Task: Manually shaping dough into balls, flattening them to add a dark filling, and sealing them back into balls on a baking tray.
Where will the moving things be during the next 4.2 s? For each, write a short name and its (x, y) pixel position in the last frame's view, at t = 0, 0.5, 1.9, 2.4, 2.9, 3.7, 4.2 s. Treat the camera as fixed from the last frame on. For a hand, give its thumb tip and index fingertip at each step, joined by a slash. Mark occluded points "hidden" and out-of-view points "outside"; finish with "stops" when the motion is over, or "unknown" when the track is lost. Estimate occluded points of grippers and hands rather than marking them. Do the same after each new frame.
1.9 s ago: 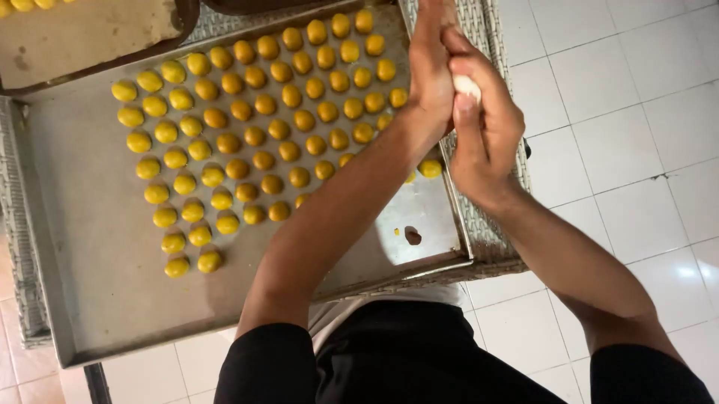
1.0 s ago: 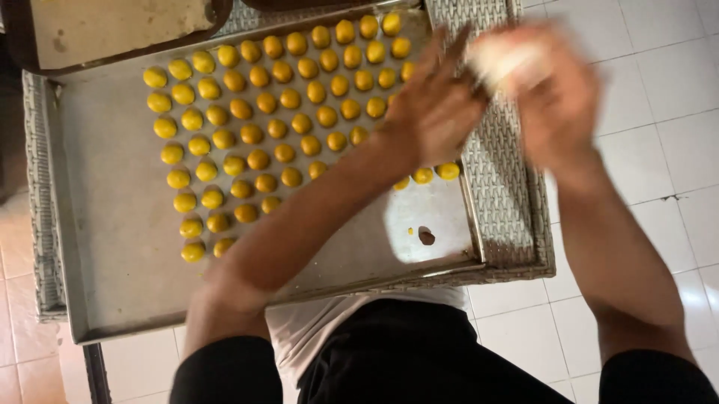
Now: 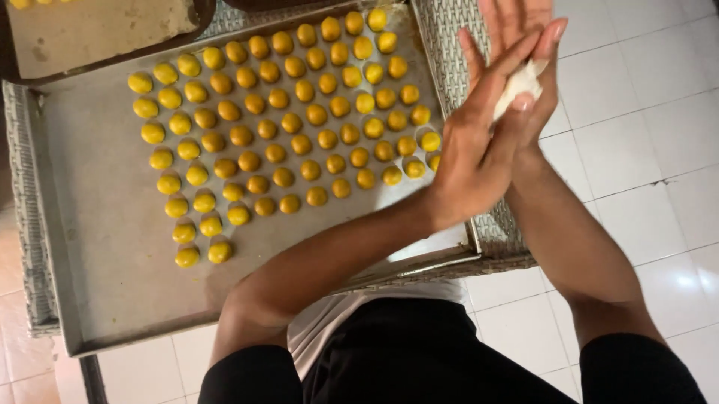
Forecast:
crumpled white cloth: (519, 88) (521, 30) (473, 78) (456, 101) stops
left hand: (532, 109)/(533, 42) (527, 30)/outside (260, 83)/(264, 67) unknown
right hand: (561, 41)/outside (526, 85)/(610, 7) (485, 54)/(463, 45) unknown

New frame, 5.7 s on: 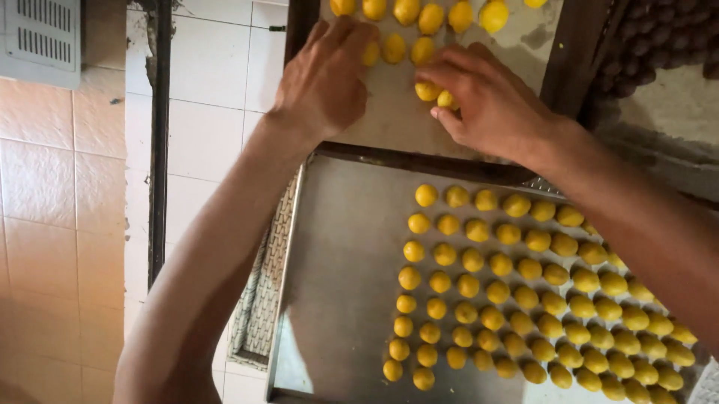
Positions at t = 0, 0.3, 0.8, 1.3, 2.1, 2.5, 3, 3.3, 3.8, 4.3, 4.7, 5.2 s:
bunch of yellow dough balls: (368, 52) (371, 64) (361, 75) (364, 282) (376, 284) (372, 286) (391, 303) (404, 319) (425, 348) stops
bunch of yellow dough balls: (435, 93) (425, 100) (432, 126) (430, 249) (384, 285) (399, 285) stops
yellow dough ball: hidden hidden hidden hidden hidden hidden hidden (447, 44) (441, 81) (434, 120) (345, 366) (409, 370)
yellow dough ball: hidden hidden hidden hidden hidden hidden hidden hidden (547, 20) (561, 135) (521, 331) (494, 385)
left hand: (340, 81)/(374, 33) (350, 80)/(370, 52) (354, 94)/(363, 54) (374, 271)/(371, 249) (380, 289)/(371, 273) (365, 290)/(369, 275) (374, 281)/(381, 267) (437, 255)/(435, 232) (452, 65)/(457, 26) (438, 130)/(428, 104) (332, 369)/(337, 346) (416, 369)/(413, 359)
right hand: (441, 112)/(418, 80) (434, 110)/(415, 86) (439, 145)/(433, 113) (411, 258)/(412, 236) (386, 287)/(375, 279) (393, 272)/(380, 268) (463, 172)/(461, 154) (546, 47)/(556, 6) (533, 46)/(542, 3) (547, 147)/(564, 117) (517, 327)/(508, 307) (484, 391)/(491, 368)

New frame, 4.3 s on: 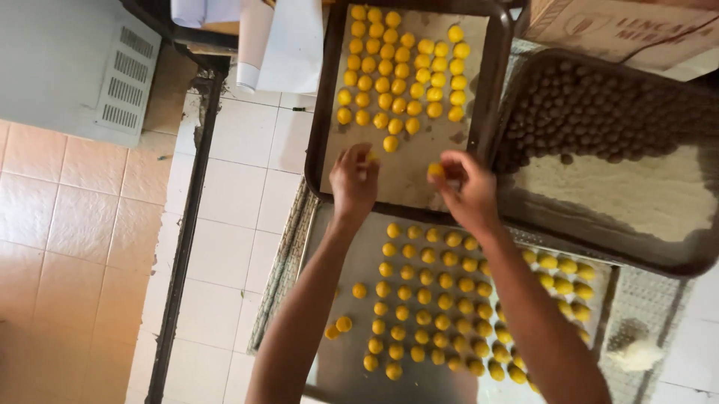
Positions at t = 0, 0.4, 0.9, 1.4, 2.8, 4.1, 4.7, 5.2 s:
yellow dough ball: (371, 158) (300, 320) (349, 342) (347, 336) hidden hidden hidden hidden
yellow dough ball: (435, 171) (422, 304) (414, 368) (376, 368) (383, 347) stops
bunch of yellow dough balls: hidden hidden hidden hidden (443, 168) (437, 157) (424, 139) (441, 170)
left hand: (373, 164)/(369, 150) (290, 321)/(297, 308) (355, 344)/(353, 335) (347, 338)/(348, 332) (394, 183)/(390, 157) (413, 156)/(415, 132) (412, 158)/(410, 144) (409, 165)/(413, 149)
right hand: (430, 177)/(437, 162) (420, 297)/(417, 286) (407, 371)/(413, 352) (377, 369)/(377, 354) (440, 174)/(449, 167) (434, 166)/(441, 146) (431, 155)/(423, 127) (443, 177)/(443, 160)

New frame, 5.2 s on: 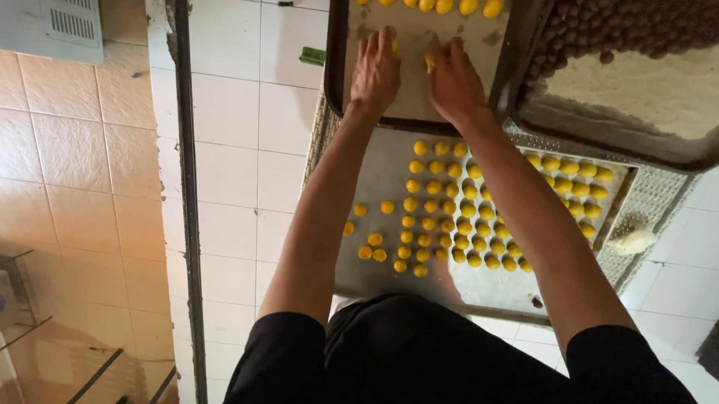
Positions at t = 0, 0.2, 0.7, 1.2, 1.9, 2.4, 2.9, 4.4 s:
bunch of yellow dough balls: (394, 46) (386, 54) (365, 75) (318, 249) (319, 262) (323, 254) (326, 239) (341, 249)
bunch of yellow dough balls: (429, 61) (426, 57) (447, 119) (360, 237) (352, 194) (362, 198) (359, 194) (374, 164)
left hand: (391, 60)/(393, 38) (395, 68)/(395, 36) (374, 82)/(362, 63) (331, 247)/(317, 239) (323, 265)/(320, 254) (328, 251)/(323, 245) (330, 245)/(324, 230) (343, 248)/(345, 236)
right hand: (432, 69)/(430, 47) (428, 69)/(431, 42) (455, 108)/(439, 103) (356, 244)/(354, 231) (352, 203)/(350, 192) (363, 184)/(362, 180) (367, 198)/(349, 192) (359, 250)/(356, 250)

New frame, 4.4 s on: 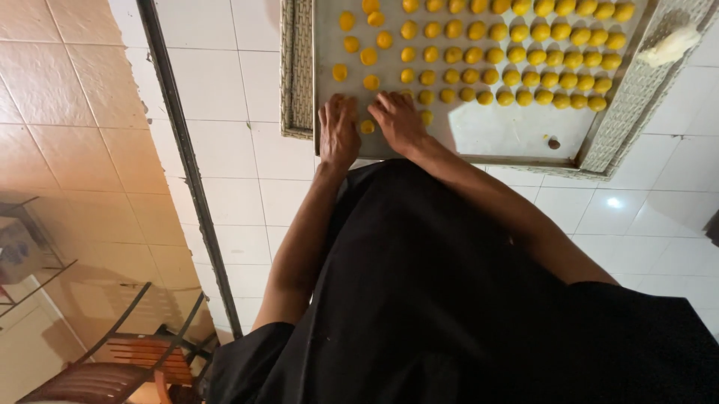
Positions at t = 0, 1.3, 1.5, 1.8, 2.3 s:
left hand: (356, 119)/(356, 101) (356, 134)/(358, 118) (358, 133)/(360, 118) (359, 133)/(363, 118) (355, 122)/(350, 114)
right hand: (375, 112)/(371, 112) (383, 125)/(376, 119) (421, 135)/(421, 121) (471, 128)/(479, 117) (375, 136)/(364, 120)

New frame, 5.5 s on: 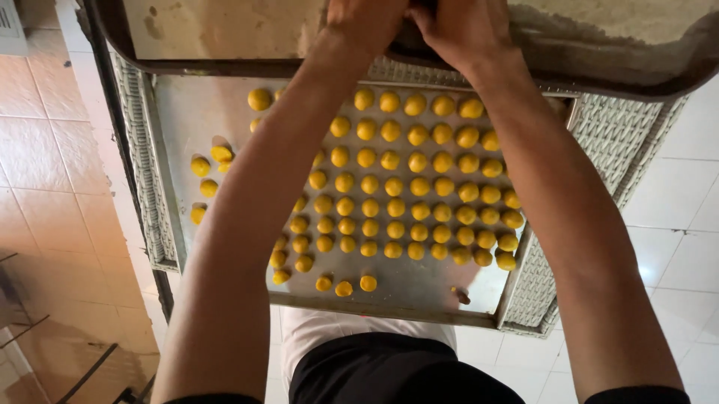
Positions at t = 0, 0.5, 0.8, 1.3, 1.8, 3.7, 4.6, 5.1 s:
bunch of dark filling balls: hidden hidden hidden (463, 281) (462, 293) (443, 315) stops
bunch of dark filling balls: hidden hidden hidden (445, 278) (440, 270) (415, 305) stops

